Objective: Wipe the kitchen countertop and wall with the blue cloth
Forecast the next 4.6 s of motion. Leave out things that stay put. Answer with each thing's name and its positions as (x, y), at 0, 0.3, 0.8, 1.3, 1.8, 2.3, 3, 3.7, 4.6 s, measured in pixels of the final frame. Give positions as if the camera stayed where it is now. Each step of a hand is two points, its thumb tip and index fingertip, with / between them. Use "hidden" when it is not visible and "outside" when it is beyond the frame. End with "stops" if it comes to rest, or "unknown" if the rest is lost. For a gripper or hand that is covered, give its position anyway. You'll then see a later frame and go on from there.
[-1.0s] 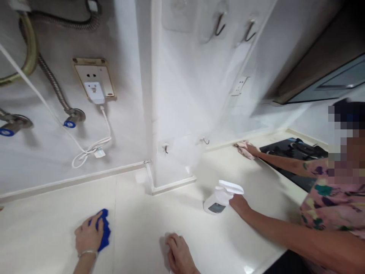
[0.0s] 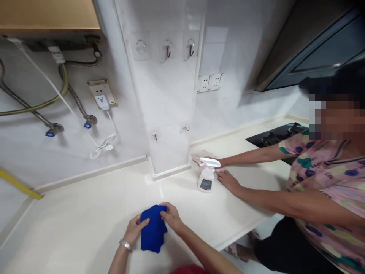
blue cloth: (153, 228) (140, 197) (149, 217) (148, 217) (143, 224) (140, 226) (127, 228) (147, 224) (145, 214)
left hand: (149, 216)/(148, 215) (135, 209)/(134, 204) (143, 221)/(141, 221) (146, 208)/(139, 215) (126, 237)/(128, 245) (122, 233)/(127, 233) (118, 209)/(119, 212) (130, 257)/(134, 253) (151, 223)/(151, 210)
right hand: (160, 211)/(158, 206) (157, 207)/(152, 205) (164, 217)/(162, 208) (157, 216)/(156, 200) (164, 213)/(161, 207) (158, 232)/(156, 224) (134, 229)/(139, 226) (167, 235)/(162, 230) (162, 222)/(155, 211)

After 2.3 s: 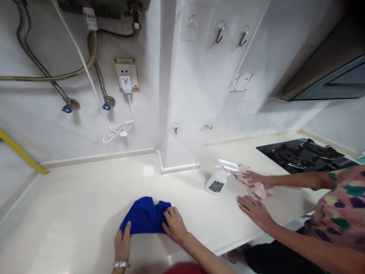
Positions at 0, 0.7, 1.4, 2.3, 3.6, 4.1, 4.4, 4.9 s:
blue cloth: (146, 217) (139, 218) (154, 216) (152, 206) (140, 184) (143, 208) (140, 204) (138, 208)
left hand: (130, 221)/(132, 222) (132, 197)/(130, 200) (136, 246)/(139, 242) (156, 216)/(157, 202) (137, 177)/(133, 179) (143, 227)/(145, 223) (132, 199)/(131, 196) (148, 213)/(145, 198)
right hand: (163, 226)/(162, 217) (146, 220)/(149, 217) (173, 230)/(168, 224) (168, 216)/(162, 205) (179, 207)/(176, 204) (178, 213)/(174, 211) stops

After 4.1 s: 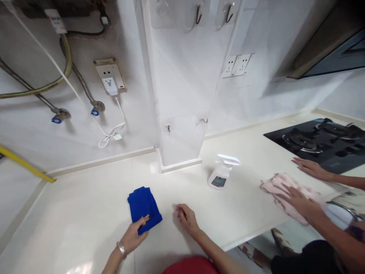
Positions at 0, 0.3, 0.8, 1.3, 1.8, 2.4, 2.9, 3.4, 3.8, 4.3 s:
blue cloth: (144, 209) (141, 205) (140, 209) (147, 173) (151, 158) (161, 200) outside outside (106, 204) (160, 222)
left hand: (145, 227)/(147, 223) (133, 200)/(132, 198) (151, 212)/(146, 198) (152, 173)/(152, 166) (155, 157)/(156, 153) (166, 203)/(169, 193) outside/(76, 264) (41, 256)/(19, 267) (116, 200)/(108, 195) (167, 232)/(162, 215)

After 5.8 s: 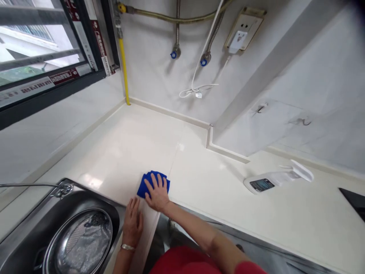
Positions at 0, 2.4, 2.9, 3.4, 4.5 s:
blue cloth: (153, 186) (34, 199) (89, 148) (95, 177) (139, 217)
right hand: (146, 194)/(146, 179) (34, 203)/(23, 205) (83, 151)/(79, 148) (94, 185)/(85, 183) (140, 227)/(131, 218)

